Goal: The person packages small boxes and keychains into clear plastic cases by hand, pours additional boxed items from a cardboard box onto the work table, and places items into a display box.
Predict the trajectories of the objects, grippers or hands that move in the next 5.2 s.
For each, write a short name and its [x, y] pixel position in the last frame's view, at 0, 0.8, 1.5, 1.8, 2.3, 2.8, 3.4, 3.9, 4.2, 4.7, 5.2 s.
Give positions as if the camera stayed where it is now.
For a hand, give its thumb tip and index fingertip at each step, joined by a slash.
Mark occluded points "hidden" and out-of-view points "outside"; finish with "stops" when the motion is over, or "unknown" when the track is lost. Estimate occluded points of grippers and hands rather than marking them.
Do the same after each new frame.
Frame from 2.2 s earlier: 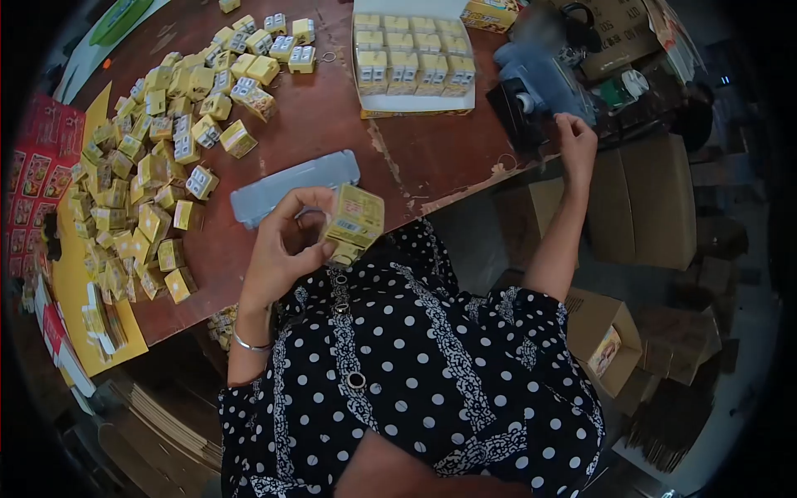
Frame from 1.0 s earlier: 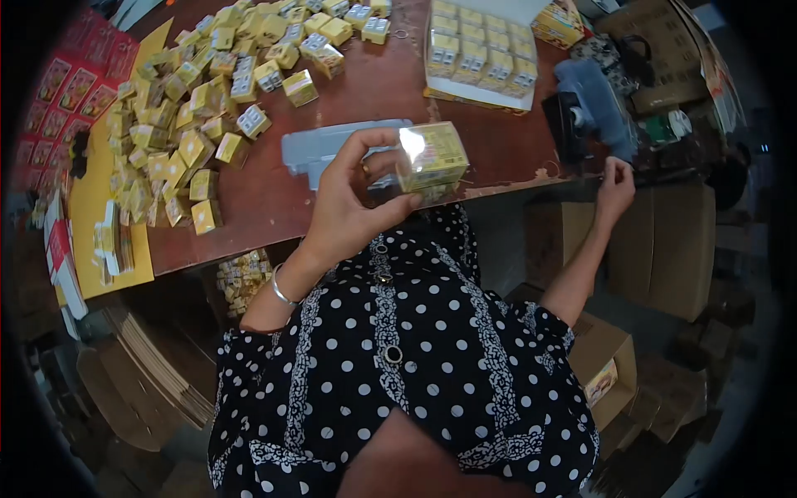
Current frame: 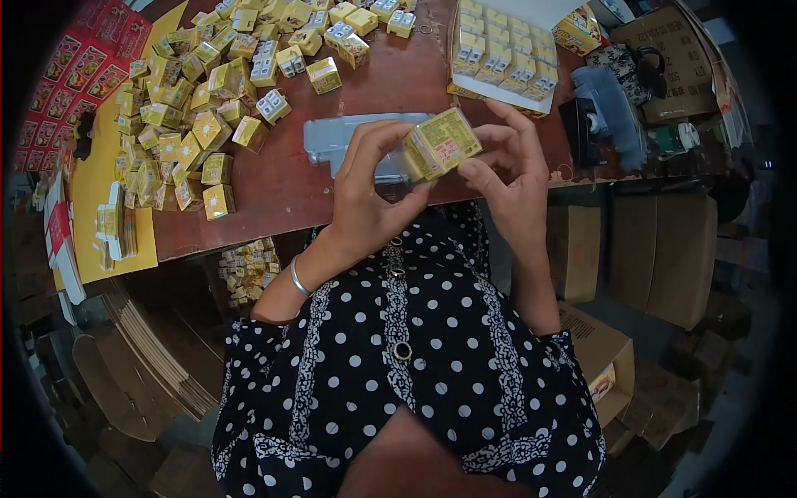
clear case packed with yellow items: [438, 146] [460, 136] [514, 73] [486, 74] [477, 67] [463, 70] stops
clear plastic folding case: hidden hidden hidden hidden hidden [383, 146] [381, 143] [370, 139] [369, 171] [347, 175] [351, 179]
left hand: [423, 179]/[409, 129] [442, 169]/[467, 151] [433, 102]/[434, 72] [450, 80]/[453, 58] [454, 79]/[458, 53] [400, 62]/[396, 36] [362, 138]/[366, 107] [354, 127]/[353, 115] [357, 164]/[356, 121] [330, 173]/[326, 141] [349, 182]/[336, 136]
right hand: [462, 161]/[484, 107] [501, 123]/[474, 125] [512, 96]/[526, 74] [486, 91]/[503, 68] [480, 68]/[487, 87] [494, 70]/[494, 82] [455, 111]/[451, 108] [420, 129]/[407, 111] [403, 169]/[374, 141] [383, 157]/[378, 152] [366, 172]/[347, 151]

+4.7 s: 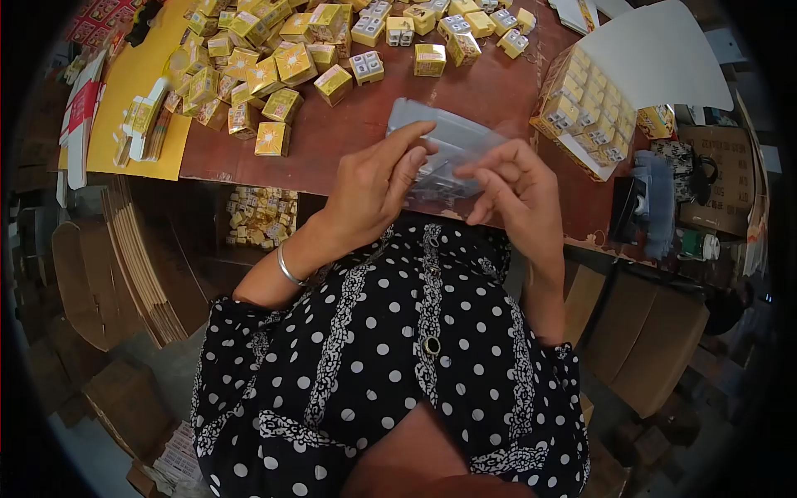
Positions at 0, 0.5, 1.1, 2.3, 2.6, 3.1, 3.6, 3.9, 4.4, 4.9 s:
clear plastic folding case: [438, 172] [442, 178] [350, 168] [361, 130] [390, 132] [428, 130] [456, 160] [463, 165] stops
small yellow printed box: [430, 60] [430, 60] [430, 60] [476, 71] [446, 91] [429, 118] [458, 147] [465, 153] [464, 159] [462, 161]
left hand: [428, 165]/[437, 132] [442, 181]/[455, 134] [325, 160]/[349, 140] [386, 149]/[370, 94] [407, 159]/[393, 101] [418, 151]/[403, 84] [447, 166]/[440, 115] [458, 177]/[448, 114] [461, 181]/[463, 122] [453, 171]/[461, 131]
right hand: [483, 171]/[479, 164] [467, 181]/[448, 150] [445, 65]/[441, 40] [479, 83]/[491, 51] [469, 109]/[465, 65] [454, 129]/[460, 85] [478, 154]/[489, 134] [476, 164]/[486, 143] [479, 144]/[481, 143] [475, 148]/[476, 145]

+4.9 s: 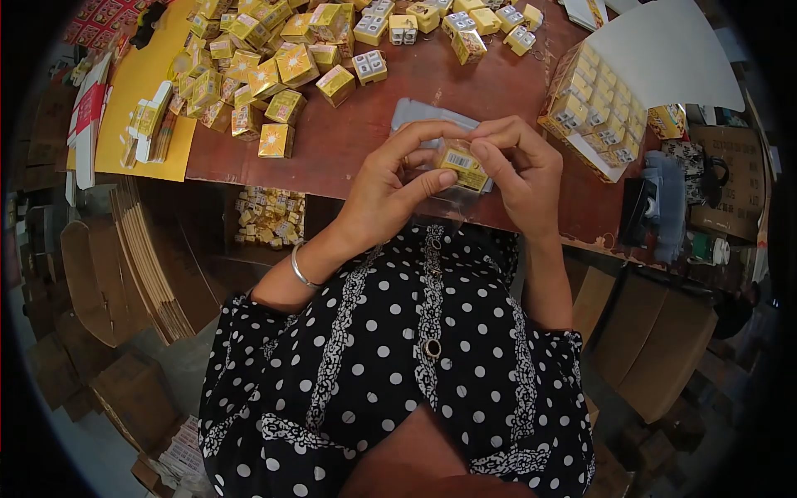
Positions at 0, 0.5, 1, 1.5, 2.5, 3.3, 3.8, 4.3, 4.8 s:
clear plastic folding case: [461, 172] [442, 153] [346, 155] [356, 142] [415, 141] [437, 166] [432, 166] [436, 170] [453, 163]
small yellow printed box: [463, 164] [442, 145] [330, 155] [344, 157] [409, 155] [434, 194] [430, 196] [431, 202] [448, 193]
yellow keychain with gray buttons: [370, 67] [370, 67] [370, 67] [442, 74] [444, 73] [439, 154] [433, 151] [440, 159] [456, 151]
left hand: [453, 175]/[462, 134] [438, 161]/[428, 133] [327, 174]/[334, 119] [329, 164]/[349, 124] [410, 175]/[399, 114] [429, 181]/[424, 119] [432, 174]/[417, 111] [435, 177]/[433, 121] [447, 164]/[453, 123]
right hand: [477, 150]/[477, 147] [460, 158]/[454, 120] [377, 61]/[358, 34] [444, 77]/[449, 62] [460, 83]/[476, 35] [447, 150]/[450, 113] [454, 164]/[462, 142] [458, 143]/[457, 136] [473, 147]/[485, 116]

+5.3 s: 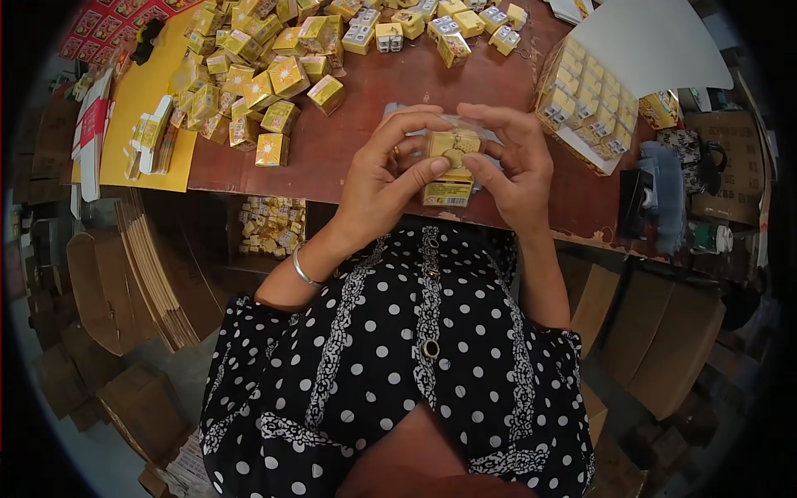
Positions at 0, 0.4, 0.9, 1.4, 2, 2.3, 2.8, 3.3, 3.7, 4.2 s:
clear plastic folding case: [451, 163] [491, 174] [517, 203] [520, 207] [537, 177] [528, 171] [525, 185] [533, 195] [542, 214] [542, 216]
small yellow printed box: [447, 193] [484, 202] [506, 227] [510, 231] [527, 200] [523, 204] [516, 211] [541, 220] [547, 208] [545, 212]
yellow keychain with gray buttons: [453, 152] [494, 163] [521, 195] [525, 199] [540, 172] [531, 169] [531, 174] [528, 182] [528, 231] [530, 230]
left hand: [444, 162]/[448, 126] [478, 177]/[486, 146] [506, 205]/[516, 182] [512, 210]/[522, 185] [519, 199]/[534, 182] [511, 197]/[529, 188] [513, 202]/[525, 180] [527, 202]/[527, 136] [527, 238]/[546, 193] [524, 238]/[542, 194]
right hand: [470, 153]/[481, 125] [628, 172]/[635, 158] [646, 226]/[642, 230] [643, 242]/[638, 243] [624, 233]/[645, 203] [549, 201]/[574, 156] [539, 186]/[572, 168] [540, 216]/[567, 154] [659, 220]/[657, 211] [647, 225]/[642, 226]

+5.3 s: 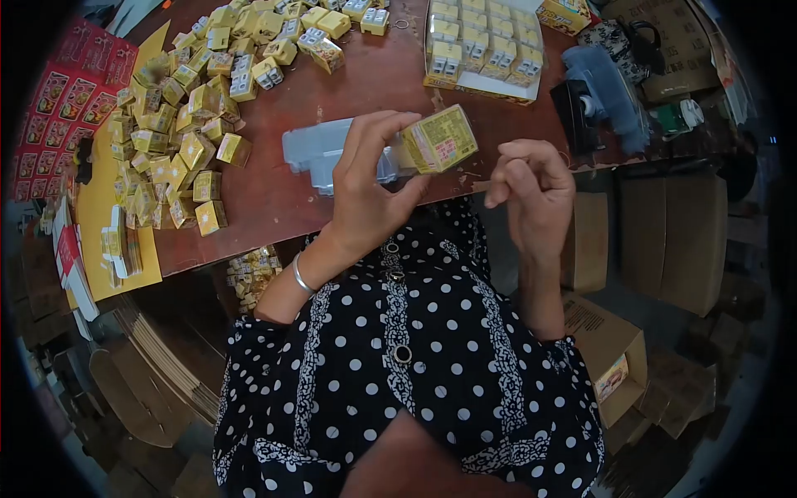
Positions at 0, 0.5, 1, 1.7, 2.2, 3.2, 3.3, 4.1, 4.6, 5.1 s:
clear plastic folding case: [436, 142] [419, 140] [425, 144] [501, 109] [491, 61] [471, 63] [470, 60] [466, 68] stops
small yellow printed box: [442, 138] [426, 135] [431, 139] [490, 127] hidden hidden hidden hidden hidden hidden
yellow keychain with gray buttons: [406, 154] [393, 151] [406, 162] [507, 102] [492, 59] [472, 60] [472, 58] [469, 65] stops
clear plastic folding case: hidden hidden hidden hidden hidden hidden hidden [340, 122] [323, 173] [291, 182]
left hand: [422, 170]/[413, 118] [406, 167]/[396, 117] [426, 178]/[411, 130] [430, 135]/[473, 110] [446, 84]/[439, 45] [443, 80]/[426, 38] [434, 78]/[418, 35] [333, 119]/[330, 107] [324, 168]/[310, 127] [277, 209]/[279, 174]
right hand: [510, 164]/[509, 132] [447, 156]/[459, 107] [433, 169]/[434, 116] [517, 120]/[517, 93] [500, 80]/[511, 51] [472, 72]/[483, 49] [474, 76]/[487, 50] [431, 108]/[423, 94] [362, 183]/[340, 146] [323, 100]/[317, 99]

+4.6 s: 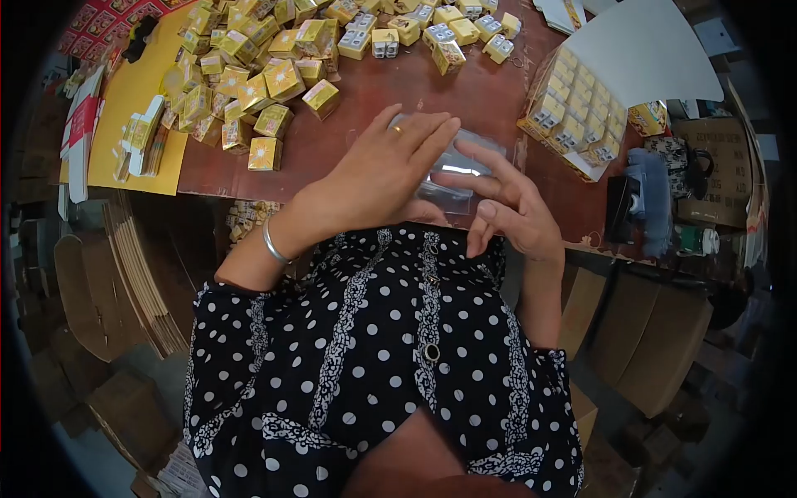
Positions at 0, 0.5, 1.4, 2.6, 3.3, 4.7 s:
clear plastic folding case: [442, 174] [403, 166] [330, 192] [305, 167] [356, 144] [398, 171]
small yellow printed box: [321, 97] [321, 97] [369, 86] [328, 101] [361, 121] [402, 156]
left hand: [442, 169]/[456, 129] [384, 186]/[392, 151] [324, 214]/[315, 178] [324, 173]/[310, 135] [346, 154]/[326, 102] [391, 176]/[378, 118]
right hand: [482, 202]/[460, 155] [475, 110]/[462, 104] [375, 76]/[372, 54] [349, 111]/[325, 73] [369, 146]/[366, 92] [408, 130]/[417, 129]

